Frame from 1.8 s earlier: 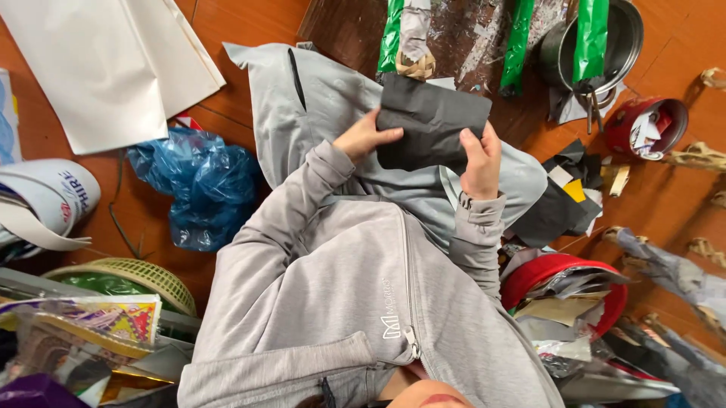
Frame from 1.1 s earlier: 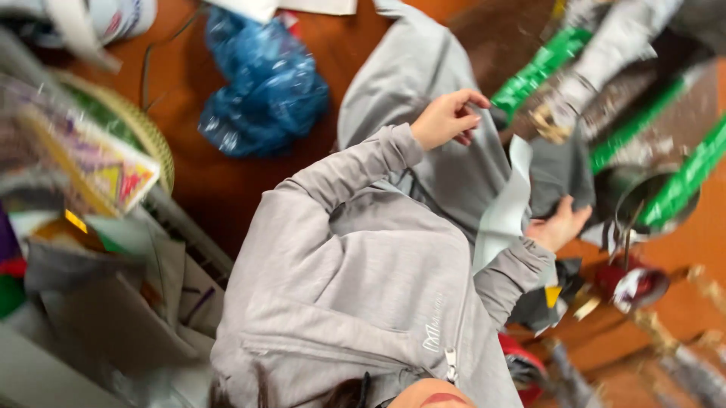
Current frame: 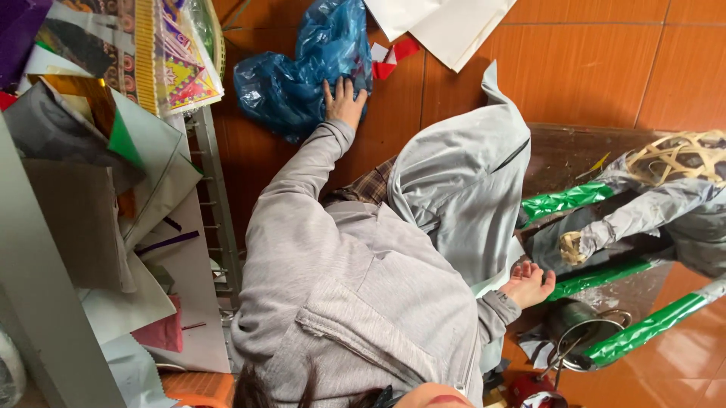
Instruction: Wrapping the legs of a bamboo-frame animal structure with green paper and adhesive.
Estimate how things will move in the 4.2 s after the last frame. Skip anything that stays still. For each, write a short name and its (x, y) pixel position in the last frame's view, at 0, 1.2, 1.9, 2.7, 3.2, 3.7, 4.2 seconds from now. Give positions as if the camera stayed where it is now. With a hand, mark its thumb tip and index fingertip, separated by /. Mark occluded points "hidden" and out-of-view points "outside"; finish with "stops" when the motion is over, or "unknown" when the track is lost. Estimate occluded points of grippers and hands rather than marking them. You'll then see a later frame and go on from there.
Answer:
blue plastic bag: (309, 74) (286, 87) (281, 79) (320, 78) stops
red paper scrap: (394, 57) (355, 51) (330, 45) (310, 21) stops
left hand: (359, 98)/(362, 90) (372, 93)/(364, 63) (351, 79)/(346, 60) (586, 259)/(613, 259) outside (535, 353)/(511, 347) (603, 364)/(593, 367)
right hand: (558, 270)/(553, 259) (534, 263)/(532, 258) (532, 264)/(530, 258) (394, 209)/(395, 199) (419, 189)/(419, 181) (460, 228)/(463, 223) (474, 346)/(477, 350)

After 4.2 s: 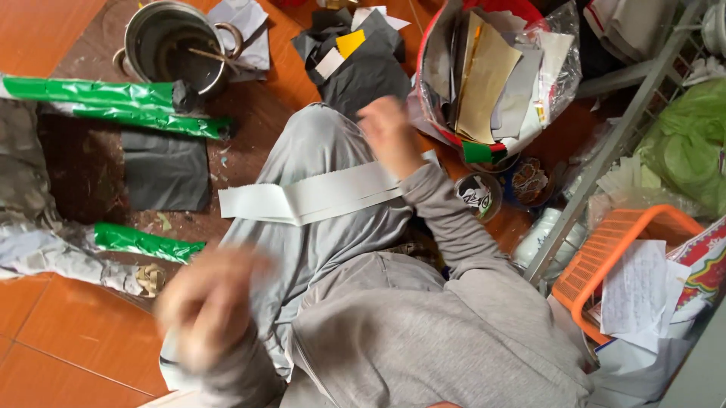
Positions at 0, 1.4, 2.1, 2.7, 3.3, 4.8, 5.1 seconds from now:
grey-purple paper sheet: hidden (484, 42) (316, 181) (261, 232) (175, 184) (202, 214) (201, 214)
bamboo-frame animal: (23, 170) (23, 170) (23, 170) (23, 170) (12, 196) (84, 217) (106, 212)
green paper strip with white backing: (323, 195) (339, 188) (223, 231) stops
left hand: (248, 278)/(260, 261) (352, 210)/(353, 184) (284, 199)/(293, 194) (232, 248)/(238, 247) (127, 209)/(141, 216) (184, 208)/(177, 201) (183, 206)/(188, 194)
right hand: (367, 123)/(367, 116) (444, 68)/(448, 64) (286, 160)/(274, 129) (246, 186)/(240, 177) (156, 244)/(125, 220) (182, 178)/(186, 182) (205, 227)/(194, 212)

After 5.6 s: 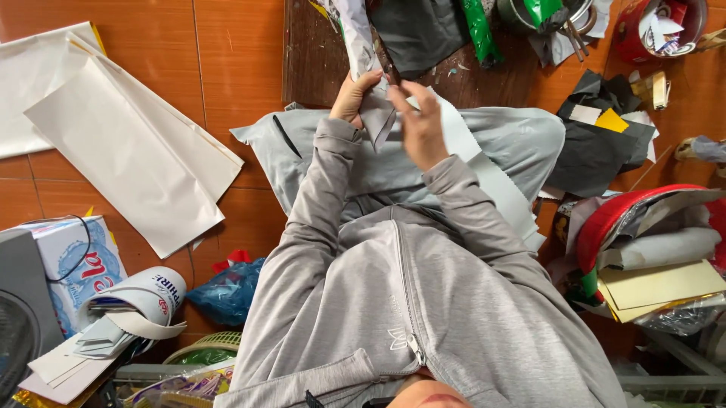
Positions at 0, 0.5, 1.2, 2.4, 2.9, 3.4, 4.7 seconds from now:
black paper sheet: (420, 32) (420, 32) (423, 4) (398, 81) (385, 111) (388, 125) (347, 126)
grey-purple paper sheet: (373, 91) (363, 53) (358, 67) (353, 63) (363, 59) (364, 66) (354, 47)
bamboo-frame animal: (354, 17) (356, 12) outside outside outside (341, 5) outside
left hand: (379, 72)/(379, 64) (357, 61)/(378, 66) (364, 66)/(367, 69) (362, 71)/(371, 71) (375, 74)/(360, 63) (380, 87)/(359, 75) (322, 110)/(346, 108)
right hand: (401, 114)/(384, 95) (365, 72)/(380, 68) (397, 60)/(414, 34) (414, 86)/(412, 79) (384, 90)/(377, 94) (386, 97)/(385, 97) (365, 61)/(364, 74)

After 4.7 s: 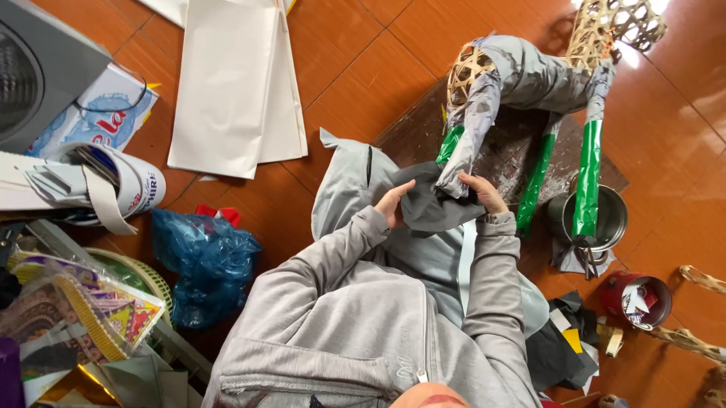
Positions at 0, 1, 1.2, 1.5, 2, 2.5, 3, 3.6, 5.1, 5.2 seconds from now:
black paper sheet: (429, 202) (431, 199) (437, 194) (451, 182) (459, 179) (462, 185) (464, 195) (465, 198) (444, 201) (445, 202)
bamboo-frame animal: (533, 79) (519, 96) (475, 136) (476, 141) (474, 140) (470, 145) (461, 147) (463, 139) stops
left hand: (412, 179)/(427, 191) (421, 181)/(436, 193) (422, 178)/(439, 189) (422, 183)/(443, 186) (453, 185)/(452, 180) (463, 170)/(456, 161) (462, 183)/(458, 169) (460, 185)/(457, 172) (444, 177)/(451, 183) (445, 180)/(450, 180)
right hand: (461, 173)/(452, 180) (448, 219)/(453, 194) (447, 234)/(451, 204) (463, 202)/(466, 191) (470, 176)/(479, 181) (469, 171)/(479, 172) (473, 177)/(472, 176) (474, 233)/(484, 225) (445, 159)/(479, 142) (440, 156)/(473, 137)

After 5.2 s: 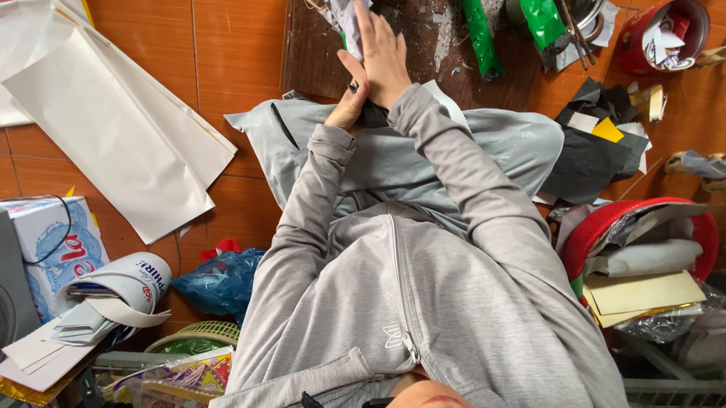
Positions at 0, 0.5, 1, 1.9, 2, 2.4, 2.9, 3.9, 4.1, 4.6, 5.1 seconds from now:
black paper sheet: (373, 112) (358, 114) (362, 120) (354, 121) (356, 120) (362, 121) (361, 121) (377, 117) stops
grey-purple paper sheet: (353, 34) (360, 48) stops
bamboo-frame animal: (346, 14) (349, 17) outside outside outside outside outside outside (347, 17) stops
green paper strip with white backing: (448, 104) (448, 104) (434, 125) outside outside (530, 27) (585, 24) (426, 85) (441, 86) (432, 79) (426, 75)
left hand: (363, 81)/(377, 69) (367, 83)/(377, 79) (361, 98)/(366, 95) (350, 103)/(360, 83) (352, 103)/(362, 85) (358, 102)/(365, 82) (363, 95)/(368, 96) (332, 87)/(345, 88) (352, 100)/(352, 100) (353, 93)/(352, 96) (348, 91)/(348, 93)
right hand: (340, 57)/(358, 4) (359, 68)/(369, 33) (431, 105)/(442, 103) outside/(623, 11) outside outside (571, 5)/outside (369, 114)/(365, 69) (374, 54)/(369, 21) (364, 133)/(362, 98) (398, 111)/(403, 109)

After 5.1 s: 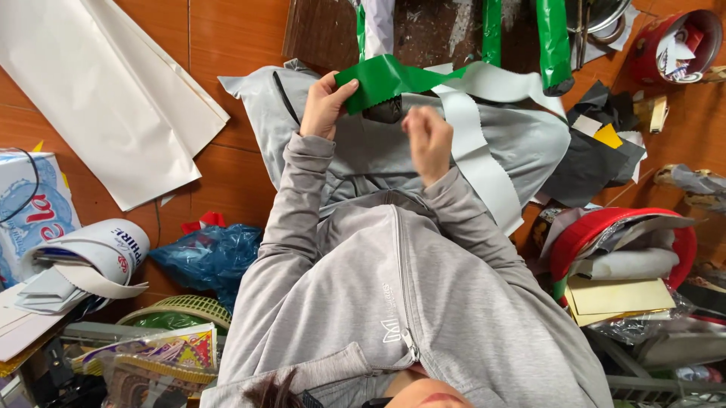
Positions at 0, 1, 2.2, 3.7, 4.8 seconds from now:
black paper sheet: (386, 110) (386, 110) hidden (364, 128) (372, 120)
bamboo-frame animal: (378, 11) (378, 11) (395, 4) outside outside
green paper strip with white backing: (442, 77) (440, 81) (447, 73) (417, 69) (347, 54)
left hand: (355, 81)/(353, 83) (362, 76)/(356, 70) (359, 72)/(388, 78) (385, 95)/(362, 60) (366, 73)/(311, 22)
right hand: (406, 110)/(411, 109) (417, 88)/(421, 76) (378, 81)/(415, 47) (396, 75)/(387, 79) (365, 22)/(348, 29)

